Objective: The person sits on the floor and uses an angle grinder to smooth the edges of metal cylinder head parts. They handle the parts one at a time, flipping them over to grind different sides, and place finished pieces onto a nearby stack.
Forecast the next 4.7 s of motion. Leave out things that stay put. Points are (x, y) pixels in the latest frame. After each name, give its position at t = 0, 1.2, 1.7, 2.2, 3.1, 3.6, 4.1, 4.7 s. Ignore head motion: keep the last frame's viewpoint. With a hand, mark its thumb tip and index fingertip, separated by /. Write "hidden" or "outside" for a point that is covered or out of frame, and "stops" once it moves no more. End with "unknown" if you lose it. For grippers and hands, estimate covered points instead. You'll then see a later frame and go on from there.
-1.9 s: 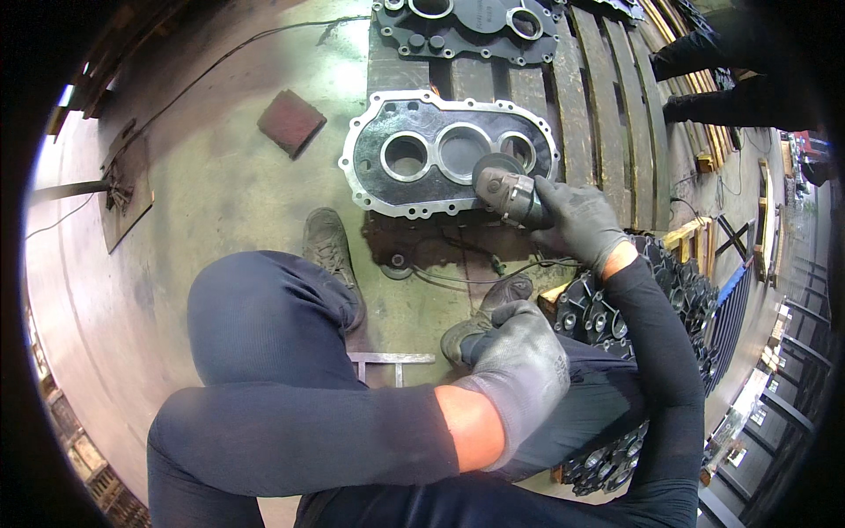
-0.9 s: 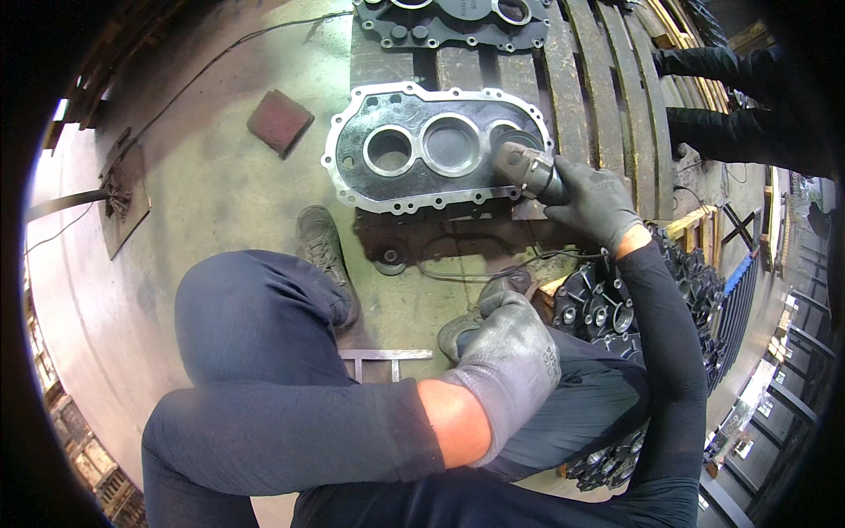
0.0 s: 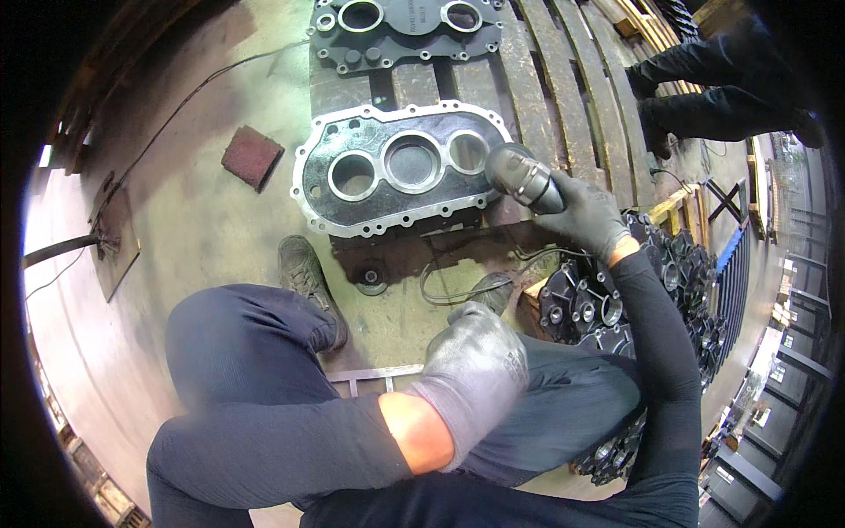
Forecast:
angle grinder: (544, 193) (518, 229) (527, 205) (532, 181) (458, 156) (421, 145) (385, 151) (372, 204)
left hand: (491, 385)/(478, 363) (496, 378)/(490, 352) (494, 384)/(481, 355) (486, 369)/(479, 353) (476, 375)/(470, 362) (467, 377)/(461, 360) (489, 393)/(487, 384) (489, 390)/(491, 381)
right hand: (539, 218)/(548, 180) (508, 194)/(501, 203) (507, 189)/(523, 185) (511, 172)/(533, 164) (435, 161)/(460, 141) (399, 158)/(427, 134) (363, 167)/(392, 140) (353, 225)/(379, 187)

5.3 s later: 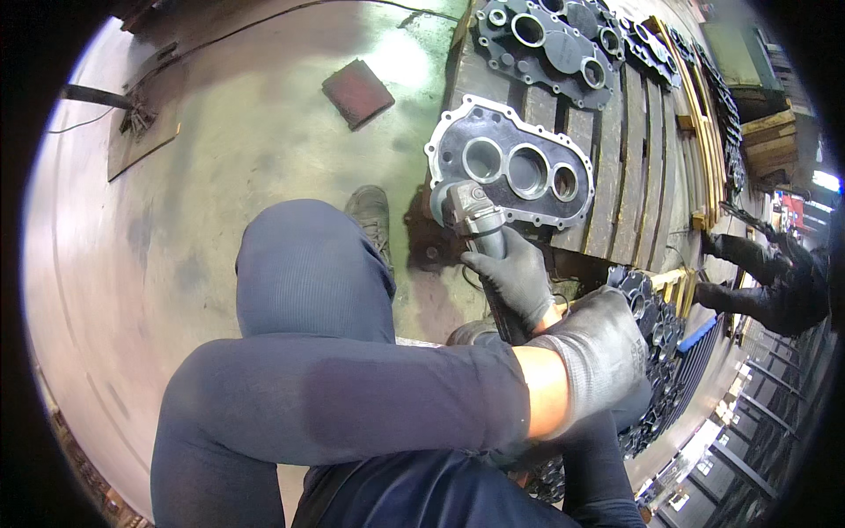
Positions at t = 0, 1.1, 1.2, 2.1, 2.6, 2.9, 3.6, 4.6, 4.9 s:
angle grinder: (487, 243) (525, 269) (523, 259) (576, 259) (590, 242) (594, 222) (588, 244) (614, 203) (611, 189)
left hand: (590, 349)/(583, 349) (571, 368)/(573, 353) (572, 359)/(579, 342) (583, 355)/(590, 335) (579, 361)/(589, 330) (579, 362)/(583, 331) (583, 358)/(581, 351) (569, 337)/(565, 327) (564, 333)/(561, 323)
right hand: (469, 256)/(487, 236) (509, 281)/(526, 268) (508, 271)/(523, 259) (565, 258)/(569, 257) (580, 233)/(583, 232) (583, 212)/(589, 209) (582, 234)/(583, 232) (611, 171)/(599, 182) (604, 157)/(594, 173)

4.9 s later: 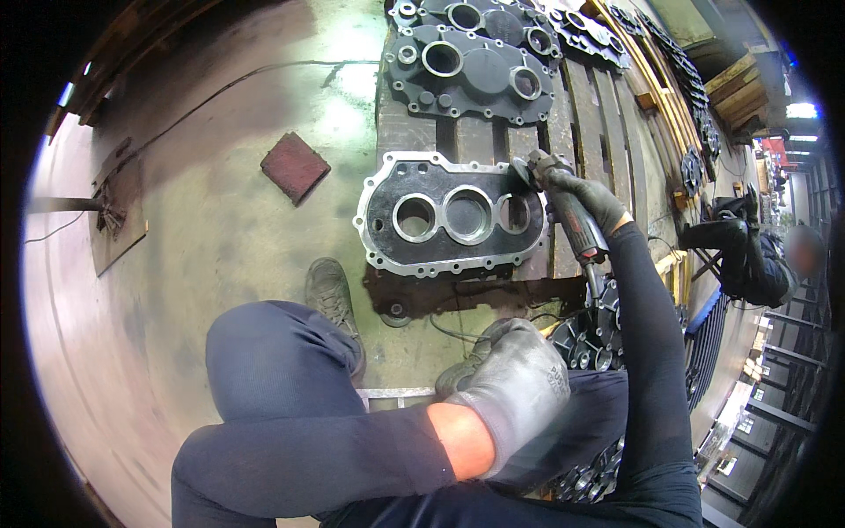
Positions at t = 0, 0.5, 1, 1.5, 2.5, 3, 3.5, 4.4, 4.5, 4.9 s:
angle grinder: (568, 209) (542, 191) (512, 186) (487, 182) (435, 180) (418, 198) (411, 236) (410, 290) (440, 301) (462, 312)
left hand: (518, 388)/(515, 376) (514, 383)/(510, 376) (514, 399)/(513, 390) (509, 404)/(509, 393) (512, 418)/(524, 392) (517, 409)/(525, 388) (496, 425)/(513, 391) (480, 437)/(480, 424) (494, 448)/(495, 436) (493, 439)/(489, 432)
right hand: (552, 177)/(548, 193) (522, 160)/(524, 176) (490, 158)/(497, 176) (464, 151)/(468, 171) (390, 161)/(413, 169) (381, 186)/(400, 189) (363, 236)/(392, 220) (402, 324)/(423, 283) (432, 333)/(448, 289) (459, 338)/(468, 283)

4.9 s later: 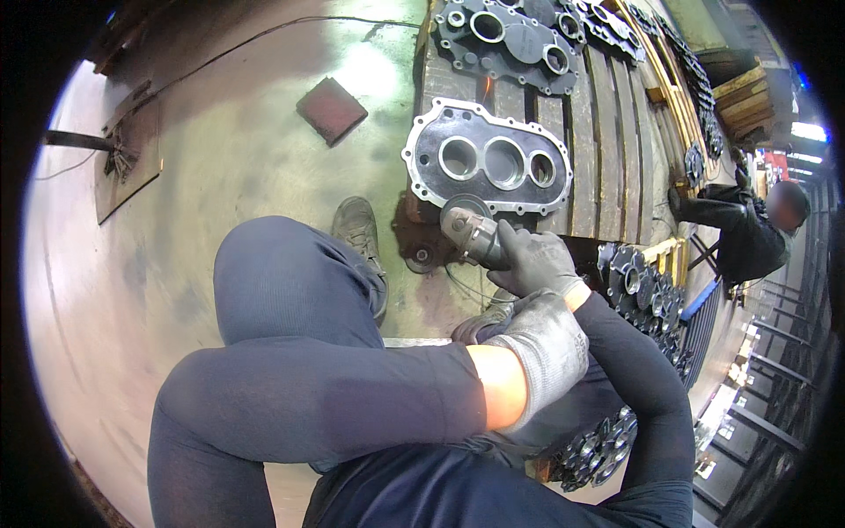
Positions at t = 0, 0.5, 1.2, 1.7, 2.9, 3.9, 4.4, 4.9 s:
angle grinder: (498, 251) (530, 254) (516, 258) (541, 257) (592, 240) (579, 263) (566, 265) (565, 269)
left hand: (540, 363)/(534, 358) (559, 354)/(554, 349) (560, 345)/(554, 335) (561, 335)/(557, 321) (556, 319)/(558, 305) (564, 324)/(563, 307) (559, 329)/(554, 318) (551, 333)/(546, 321)
right hand: (494, 276)/(505, 224) (521, 278)/(539, 227) (516, 275)/(521, 235) (535, 276)/(547, 235) (590, 218)/(585, 221) (590, 234)/(569, 238) (570, 240)/(542, 241) (579, 243)/(549, 237)

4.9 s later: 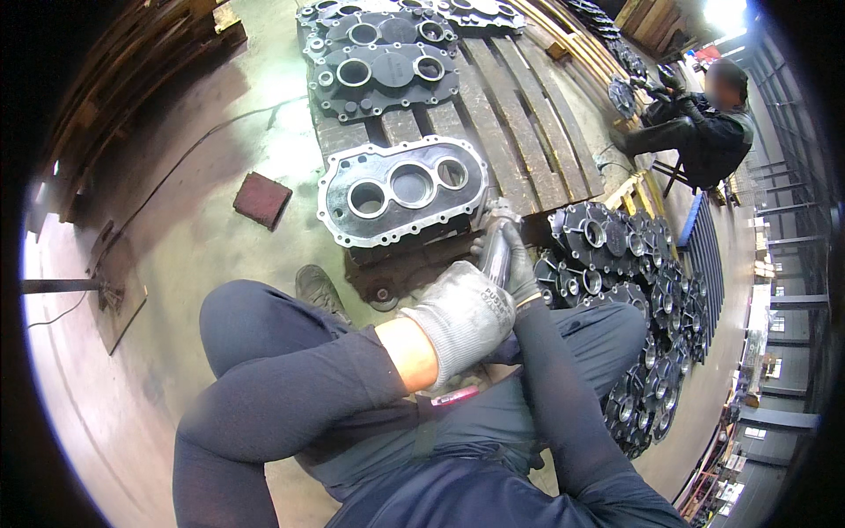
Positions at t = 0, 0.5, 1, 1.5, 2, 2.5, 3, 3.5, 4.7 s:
angle grinder: (496, 253) (484, 256) (521, 241) (636, 192) (637, 195) (617, 181) stops
left hand: (487, 318)/(479, 310) (485, 306)/(484, 291) (480, 241)/(476, 229) (403, 266)/(394, 257) (408, 239)/(413, 201) (405, 218)/(412, 195) (407, 218)/(414, 194) (404, 216)/(408, 192) (398, 202)/(414, 179)
right hand: (510, 223)/(486, 230) (493, 236)/(466, 246) (547, 208)/(512, 211) (674, 172)/(638, 161) (672, 172)/(639, 157) (648, 150)/(610, 141) stops

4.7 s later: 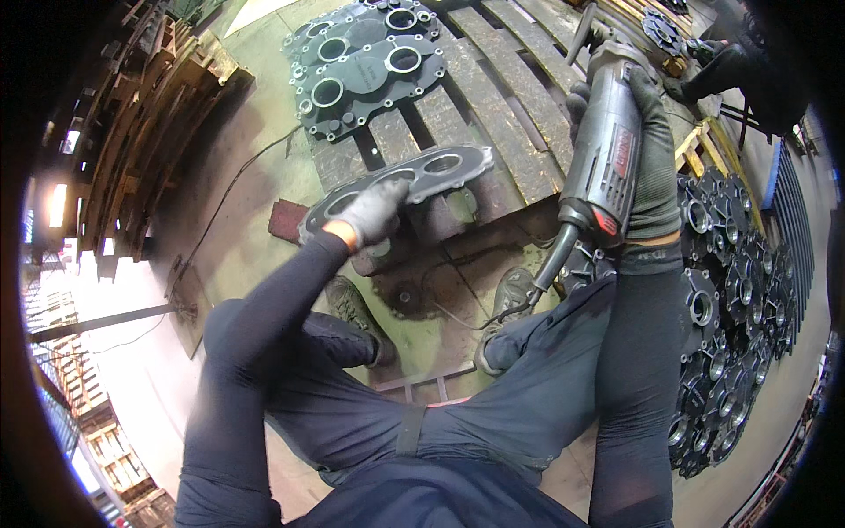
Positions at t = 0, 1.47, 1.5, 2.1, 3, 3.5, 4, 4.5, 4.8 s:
angle grinder: (606, 143) (608, 151) (607, 155) (607, 149) (523, 166) (709, 273) (741, 180) (672, 73) (633, 46)
black metal cover casting with three bores: (397, 189) (385, 141) (384, 142) (390, 140) (408, 137) outside outside outside outside
left hand: (394, 210)/(409, 182) (369, 124)/(383, 104) (369, 123)/(381, 106) (365, 129)/(377, 119) (366, 176)/(375, 170) (301, 16)/(318, 19) outside outside outside
right hand: (638, 80)/(592, 80) (648, 87)/(599, 96) (647, 87)/(597, 96) (652, 87)/(607, 85) (545, 121)/(516, 148) (732, 243)/(691, 243) (750, 154)/(721, 158) (674, 66)/(648, 76) (640, 47)/(616, 56)

